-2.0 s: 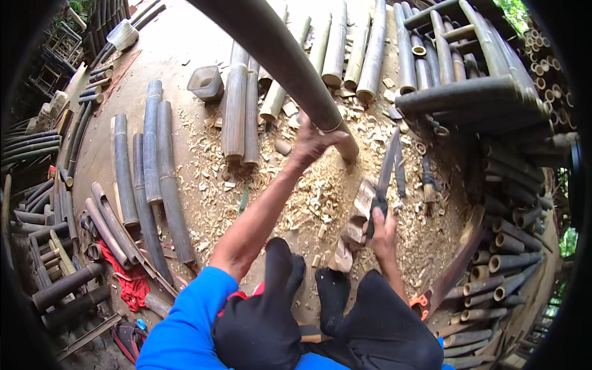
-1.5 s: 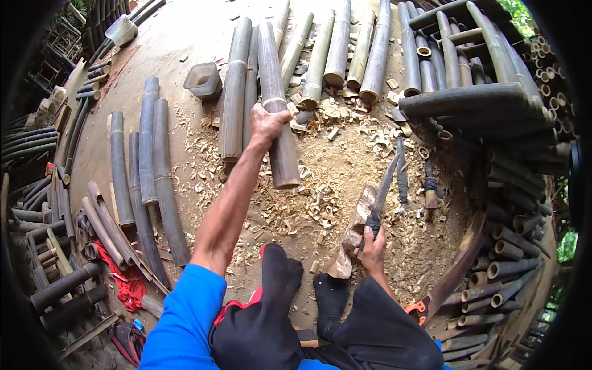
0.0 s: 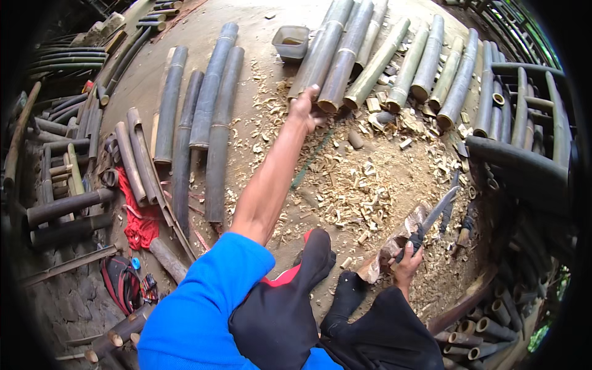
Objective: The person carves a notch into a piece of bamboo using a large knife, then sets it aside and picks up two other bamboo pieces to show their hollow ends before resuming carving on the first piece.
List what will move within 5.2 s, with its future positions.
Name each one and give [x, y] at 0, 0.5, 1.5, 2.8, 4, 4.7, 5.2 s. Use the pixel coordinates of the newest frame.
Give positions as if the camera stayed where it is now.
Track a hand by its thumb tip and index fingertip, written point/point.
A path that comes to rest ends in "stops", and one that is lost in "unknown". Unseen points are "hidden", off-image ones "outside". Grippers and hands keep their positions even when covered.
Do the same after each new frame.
large knife with black wrapped handle: [428, 222] [428, 222] [429, 220] [453, 274] [445, 317] hidden hidden
long gray bamboo pole: [220, 132] [218, 131] [169, 123] [160, 139] stops
left hand: [317, 88]/[313, 91] [228, 179]/[207, 169] [166, 161]/[156, 146] [319, 246]/[327, 235] [272, 353]/[259, 339] [208, 291]/[236, 251] [150, 185]/[146, 190]
right hand: [411, 241]/[411, 236] [414, 240]/[412, 238] [410, 240]/[410, 236] [427, 293]/[423, 292] [427, 343]/[413, 350] [433, 284]/[428, 286] [432, 295]/[430, 295]

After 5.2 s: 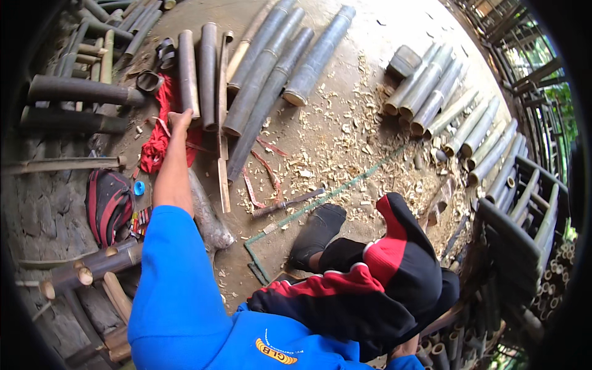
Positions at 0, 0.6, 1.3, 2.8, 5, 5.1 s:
short brown bamboo tube: [188, 76] [215, 53] [514, 202] [490, 250] [462, 210] [464, 212]
short gray-brown bamboo tube: [208, 76] [205, 78] [200, 79] [463, 176] [351, 76] [367, 72]
left hand: [192, 111]/[181, 115] [204, 124]/[215, 114] [239, 101]/[228, 96] [470, 155]/[470, 125] [351, 89]/[341, 66] [368, 95]/[359, 74]
right hand: [418, 305]/[415, 305] [466, 281]/[466, 278] [525, 197]/[504, 192] [487, 233]/[503, 216] [431, 228]/[429, 220] [431, 229]/[429, 220]

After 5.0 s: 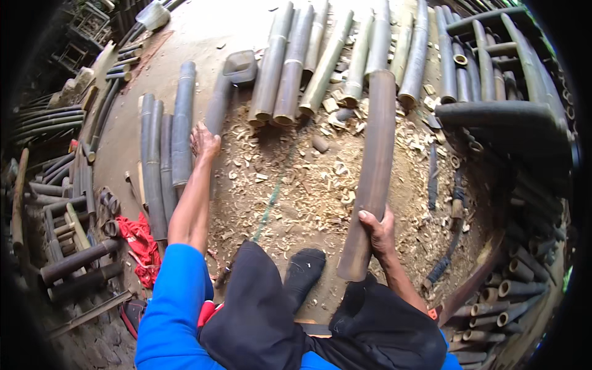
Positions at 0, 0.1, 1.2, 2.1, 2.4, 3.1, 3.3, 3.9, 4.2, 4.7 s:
large knife with black wrapped handle: [448, 252] [448, 252] [448, 252] [456, 257] [420, 245] [406, 209] [398, 219] [391, 208] [396, 221] [389, 210]
short brown bamboo tube: [374, 174] [377, 174] [318, 201] [312, 198] [316, 198] [312, 197] [314, 195] [309, 199] stops
short gray-brown bamboo tube: [214, 125] [217, 113] [252, 147] stops
notched wooden support block: hidden hidden [394, 219] [381, 226] stops
left hand: [222, 135]/[202, 124] [234, 130]/[216, 119] [288, 200]/[304, 179] [308, 210]/[325, 187] [319, 213]/[336, 190] [317, 216]/[326, 194] [319, 209]/[327, 194] stops
right hand: [365, 211]/[370, 197] [364, 213]/[371, 197] [361, 258]/[386, 248] [444, 271]/[443, 273] [406, 274]/[414, 268] [392, 253]/[406, 239] [390, 250]/[400, 243] [389, 255]/[401, 242] [392, 252]/[403, 244] [390, 249]/[402, 239]

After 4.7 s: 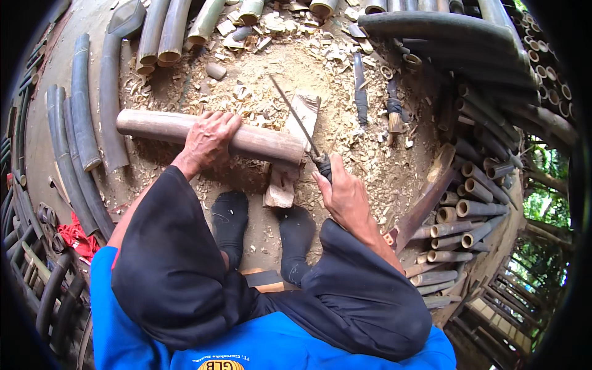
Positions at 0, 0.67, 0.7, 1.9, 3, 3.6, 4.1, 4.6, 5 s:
large knife with black wrapped handle: [302, 127] [333, 158] [309, 130] [310, 129] [340, 130] [314, 135] [317, 136] [328, 142] [325, 133]
short brown bamboo tube: [211, 135] [227, 129] [212, 131] [219, 131] [214, 134] [218, 135] [211, 135] [212, 134] [220, 136]
left hand: [227, 140]/[236, 122] [248, 137]/[256, 115] [244, 136]/[252, 114] [226, 145]/[236, 125] [228, 143]/[239, 119] [234, 137]/[241, 116] [239, 135]/[242, 117] [239, 159]/[251, 113] [233, 158]/[236, 124]
right hand: [319, 175]/[332, 160] [328, 176]/[340, 165] [330, 176]/[341, 166] [318, 177]/[331, 161] [325, 180]/[340, 162] [327, 175]/[339, 169] [331, 178]/[339, 169] [332, 183]/[342, 167] [329, 184]/[346, 162]

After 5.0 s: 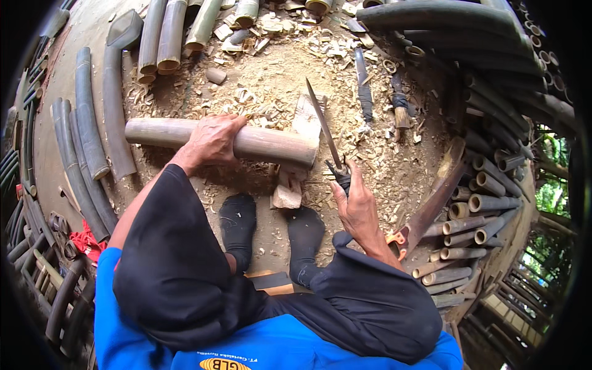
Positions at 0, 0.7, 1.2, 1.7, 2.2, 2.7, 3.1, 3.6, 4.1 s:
large knife with black wrapped handle: [327, 132] [314, 133] [307, 121] [326, 119] [331, 118] [343, 161] [340, 160] [335, 159] [319, 128]
left hand: [236, 162]/[238, 128] [235, 153]/[242, 126] [232, 152]/[238, 127] [231, 152]/[238, 128] [232, 147]/[240, 121] [237, 139]/[244, 118] [235, 138]/[242, 120] [235, 153]/[244, 125] [235, 145]/[243, 126]
right hand: [334, 185]/[350, 161] [322, 176]/[337, 161] [325, 172]/[336, 159] [333, 176]/[346, 166] [325, 177]/[344, 158] [338, 179]/[351, 167] [331, 174]/[345, 163] [335, 175]/[346, 163] [329, 174]/[341, 161]

